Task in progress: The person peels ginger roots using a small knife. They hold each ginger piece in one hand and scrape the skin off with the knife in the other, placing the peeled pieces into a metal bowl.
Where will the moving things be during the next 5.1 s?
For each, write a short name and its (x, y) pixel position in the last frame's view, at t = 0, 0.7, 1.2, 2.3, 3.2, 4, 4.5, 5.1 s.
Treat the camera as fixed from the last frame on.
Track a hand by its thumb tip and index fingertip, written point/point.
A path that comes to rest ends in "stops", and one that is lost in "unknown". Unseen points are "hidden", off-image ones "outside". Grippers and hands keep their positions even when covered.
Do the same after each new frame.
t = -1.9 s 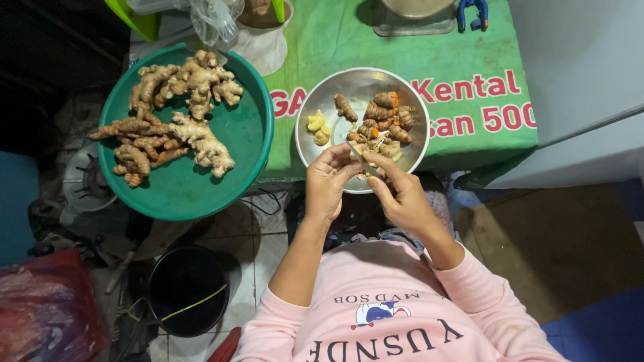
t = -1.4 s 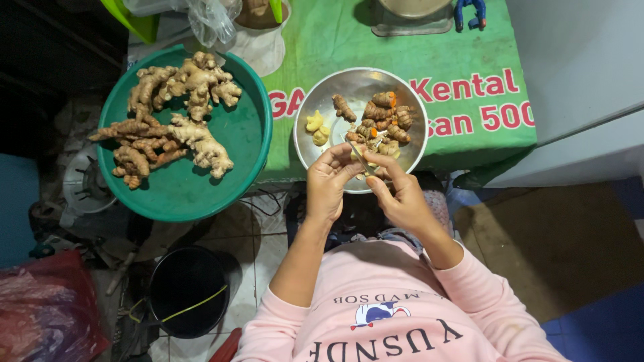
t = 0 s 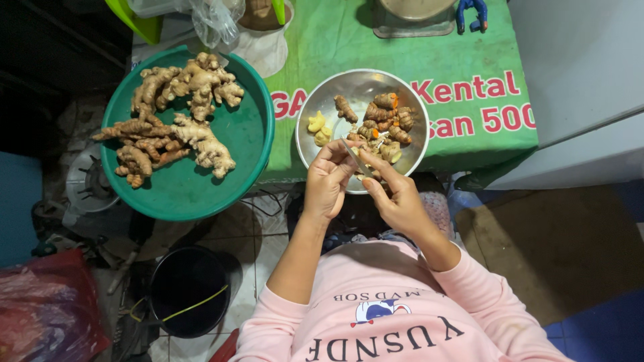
small knife: (362, 166) (370, 168) (366, 164) (385, 176) (386, 169) (367, 163) (372, 163) (382, 177)
right hand: (364, 181)/(363, 152) (371, 182)/(369, 153) (367, 176)/(368, 148) (384, 169)/(374, 149) (390, 166)/(375, 156) (366, 176)/(370, 146) (371, 173)/(369, 153) (381, 167)/(371, 153)

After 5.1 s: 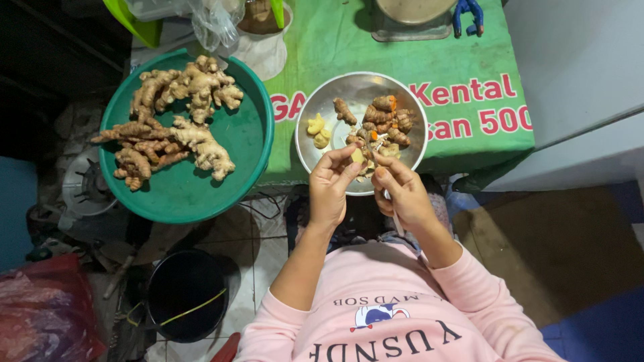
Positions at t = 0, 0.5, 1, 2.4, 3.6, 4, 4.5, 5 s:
small knife: (380, 179) (380, 171) (380, 171) (365, 169) (366, 166) (372, 173) (371, 174) (397, 170)
right hand: (379, 169)/(370, 155) (385, 168)/(373, 155) (382, 170)/(369, 153) (369, 181)/(368, 148) (370, 177)/(369, 150) (377, 173)/(367, 151) (377, 171)/(369, 152) (391, 159)/(390, 136)

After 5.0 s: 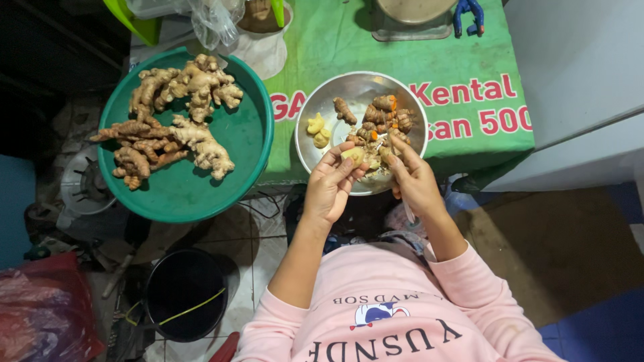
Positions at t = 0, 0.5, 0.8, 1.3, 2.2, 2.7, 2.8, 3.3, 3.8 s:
small knife: (396, 169) (364, 175) (364, 173) (384, 167) (367, 171) (380, 181) (378, 179) (375, 179) (409, 165)
right hand: (391, 157)/(390, 135) (368, 188)/(370, 153) (365, 184)/(367, 156) (388, 167)/(376, 149) (370, 184)/(367, 161) (378, 181)/(370, 151) (376, 183)/(370, 153) (376, 178)/(366, 155) (401, 161)/(390, 145)

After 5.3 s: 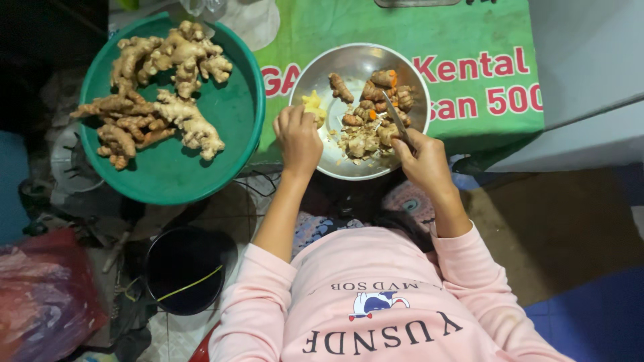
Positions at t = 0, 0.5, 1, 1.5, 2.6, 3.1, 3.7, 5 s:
small knife: (401, 129) (400, 130) (399, 125) (385, 171) (360, 163) (360, 158) (379, 155) (367, 160)
left hand: (314, 124)/(313, 117) (374, 158)/(369, 134) (359, 142)/(361, 121) (346, 146)/(343, 133) (345, 154)/(336, 143) (350, 158)/(340, 147) (343, 147)/(340, 134) (352, 154)/(346, 140)
right hand: (394, 141)/(395, 139) (394, 140)/(393, 135) (399, 133)/(398, 115) (378, 156)/(373, 129) (362, 177)/(358, 145) (364, 171)/(358, 151) (382, 154)/(372, 138) (369, 169)/(364, 142)

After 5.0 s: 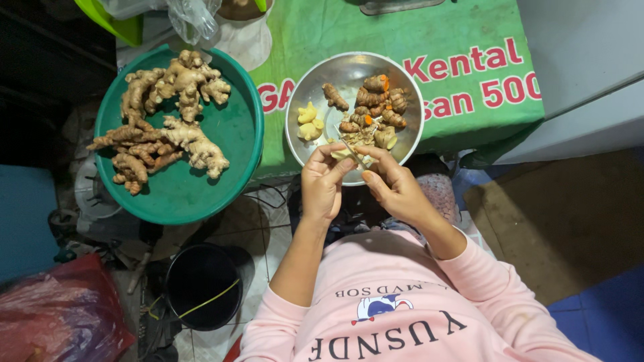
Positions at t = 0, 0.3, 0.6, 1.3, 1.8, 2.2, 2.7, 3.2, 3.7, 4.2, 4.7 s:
small knife: (362, 167) (369, 167) (382, 156) (358, 163) (360, 161) (379, 159) (368, 163) (357, 166) (374, 165) (379, 160) (356, 171)
left hand: (349, 162)/(341, 149) (355, 166)/(347, 151) (348, 160)/(348, 145) (346, 160)/(343, 145) (350, 161)/(344, 148) (343, 160)/(343, 145) (344, 161)/(343, 140) (347, 163)/(345, 139) (344, 157)/(354, 141) (342, 157)/(346, 141) (340, 160)/(340, 139)
right hand: (364, 176)/(358, 149) (365, 168)/(360, 149) (381, 148)/(372, 144) (360, 174)/(357, 147) (363, 170)/(360, 152) (385, 150)/(377, 137) (370, 169)/(364, 142) (361, 180)/(356, 150) (378, 160)/(364, 152) (379, 156)/(374, 143) (360, 181)/(353, 148)

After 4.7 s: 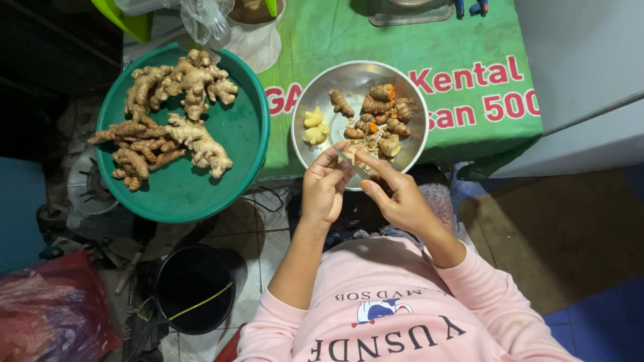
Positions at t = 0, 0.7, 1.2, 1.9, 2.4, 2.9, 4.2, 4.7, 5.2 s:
small knife: (362, 175) (359, 169) (359, 169) (364, 167) (378, 172) (384, 165) (361, 173) stops
left hand: (345, 165)/(345, 144) (346, 163)/(346, 145) (345, 164)/(345, 147) (349, 165)/(348, 150) (350, 161)/(356, 148) (343, 158)/(346, 149) (349, 173)/(349, 151) (350, 174)/(350, 152) (354, 172)/(352, 156)
right hand: (365, 185)/(360, 153) (361, 182)/(357, 161) (362, 182)/(358, 158) (365, 176)/(363, 156) (380, 165)/(374, 160) (385, 157)/(380, 144) (364, 184)/(361, 164) (367, 188)/(359, 160) (366, 182)/(361, 166)

